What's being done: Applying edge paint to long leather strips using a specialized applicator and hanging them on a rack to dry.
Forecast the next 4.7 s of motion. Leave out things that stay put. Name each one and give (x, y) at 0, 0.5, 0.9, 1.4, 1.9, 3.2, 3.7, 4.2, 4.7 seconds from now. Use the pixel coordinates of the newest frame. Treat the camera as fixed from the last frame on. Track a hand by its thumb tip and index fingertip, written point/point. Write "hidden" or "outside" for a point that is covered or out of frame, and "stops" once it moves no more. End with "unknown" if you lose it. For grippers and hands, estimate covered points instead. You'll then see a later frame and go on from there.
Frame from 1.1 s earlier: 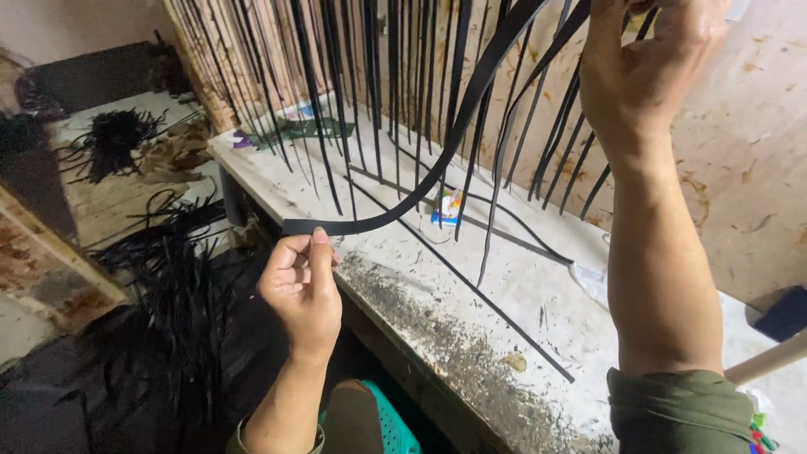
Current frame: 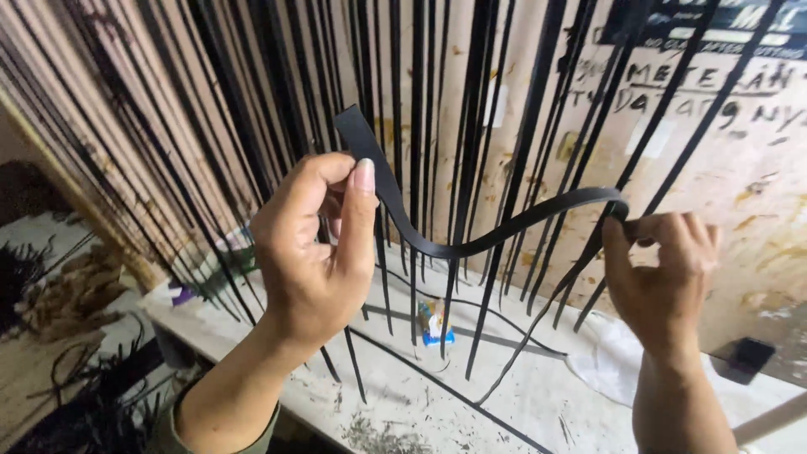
long black leather strip: (549, 208) (595, 137) (634, 161) (739, 94) (714, 84) (679, 89) (678, 85) (649, 92) (631, 96)
left hand: (365, 175)/(366, 196) outside outside outside outside outside outside outside outside
right hand: (612, 221)/(632, 236) (640, 244)/(655, 264) (617, 289)/(624, 304) (697, 240)/(721, 238) outside unknown

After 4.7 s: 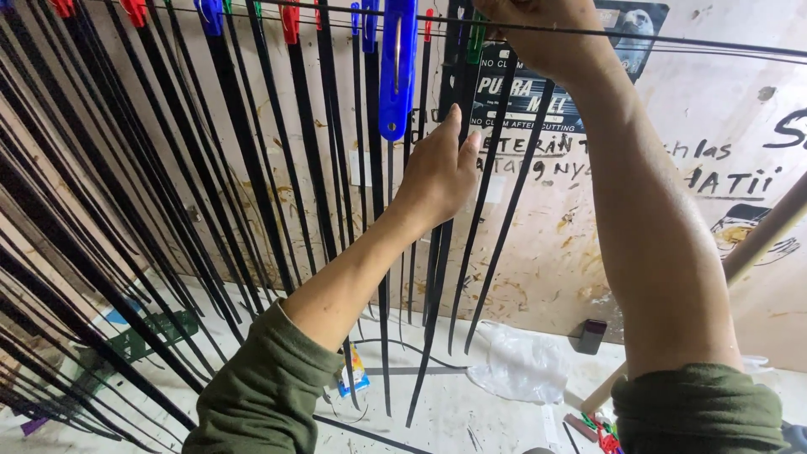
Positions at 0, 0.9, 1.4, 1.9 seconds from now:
long black leather strip: (445, 240) (440, 238) (430, 239) (432, 314)
left hand: (475, 133)/(453, 106) (464, 141)/(445, 115) (455, 186)/(438, 145) (403, 406)/(406, 390)

